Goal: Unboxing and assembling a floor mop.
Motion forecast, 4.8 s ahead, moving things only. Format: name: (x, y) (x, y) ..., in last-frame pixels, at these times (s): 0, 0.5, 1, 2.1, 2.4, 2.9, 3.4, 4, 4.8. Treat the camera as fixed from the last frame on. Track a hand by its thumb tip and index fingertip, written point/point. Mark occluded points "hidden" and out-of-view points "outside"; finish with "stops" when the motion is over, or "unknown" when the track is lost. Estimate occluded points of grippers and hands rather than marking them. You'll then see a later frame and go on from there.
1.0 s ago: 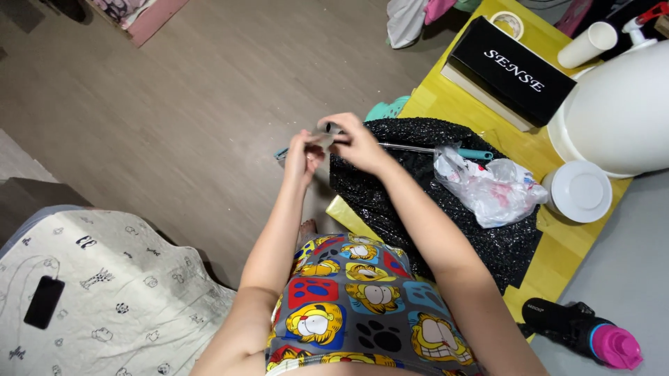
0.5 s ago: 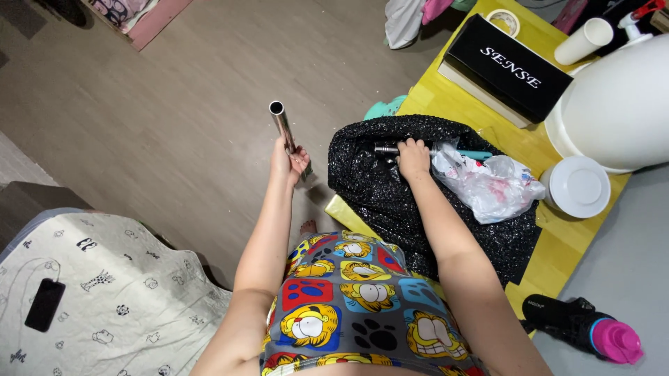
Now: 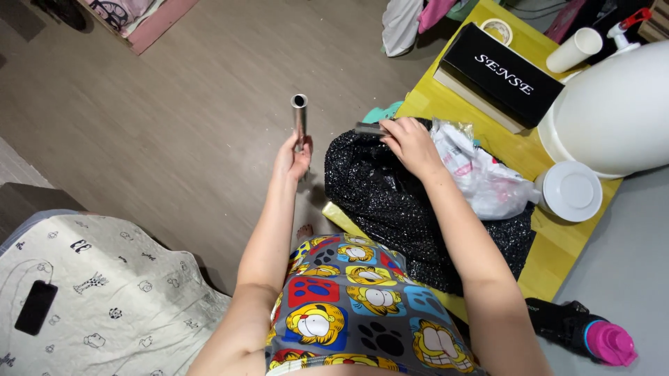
lower steel mop pole with flat mop head: (300, 127) (301, 130) (306, 125) (261, 133) (251, 124) (249, 131) (248, 135) (250, 121) (291, 149)
upper steel mop pole with teal grip: (413, 133) (461, 107) (491, 106) (449, 180) (452, 182) (446, 183) (440, 176) (437, 208) (453, 128)
white plastic bag with red print: (483, 175) (448, 191) (466, 193) stops
left hand: (295, 131)/(300, 132) (291, 128)/(295, 130) (298, 130)/(302, 131) (293, 127)/(292, 125) (294, 126)/(291, 125) (298, 135)/(294, 135) (297, 138)/(275, 131) (290, 132)/(301, 140) (313, 137)/(320, 139)
right hand: (382, 141)/(382, 124) (465, 82)/(472, 74) (550, 86)/(533, 73) (393, 167)/(394, 148) (398, 170)/(399, 154) (388, 173)/(392, 162) (379, 171)/(387, 156) (383, 190)/(393, 192) (398, 172)/(406, 158)

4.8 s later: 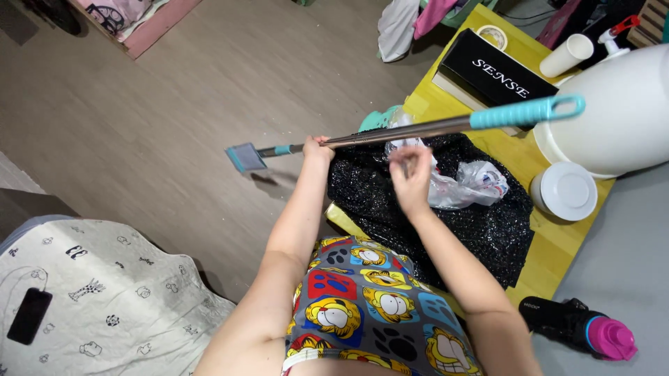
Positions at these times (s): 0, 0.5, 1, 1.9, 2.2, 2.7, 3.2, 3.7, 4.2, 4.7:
lower steel mop pole with flat mop head: (284, 149) (305, 160) (303, 160) (304, 162) (302, 160) (303, 158) (319, 162) (302, 165) (301, 158) (264, 144)
upper steel mop pole with teal grip: (444, 126) (441, 105) (446, 104) (433, 99) (432, 105) (436, 101) (439, 79) (458, 83) (420, 111) (85, 124)
left hand: (307, 137)/(314, 139) (322, 142)/(327, 143) (319, 142)/(327, 142) (322, 145)/(327, 143) (322, 145)/(324, 142) (318, 144)/(326, 144) (363, 157)/(360, 133) (366, 135)/(356, 140) (352, 137)/(345, 139) (211, 120)/(212, 124)
right hand: (391, 167)/(399, 153) (380, 127)/(393, 106) (373, 138)/(390, 106) (367, 137)/(375, 108) (362, 136)/(378, 104) (366, 107)/(374, 126) (365, 112)/(377, 126) (385, 94)/(384, 115) (359, 113)/(363, 128) (322, 125)/(318, 117)

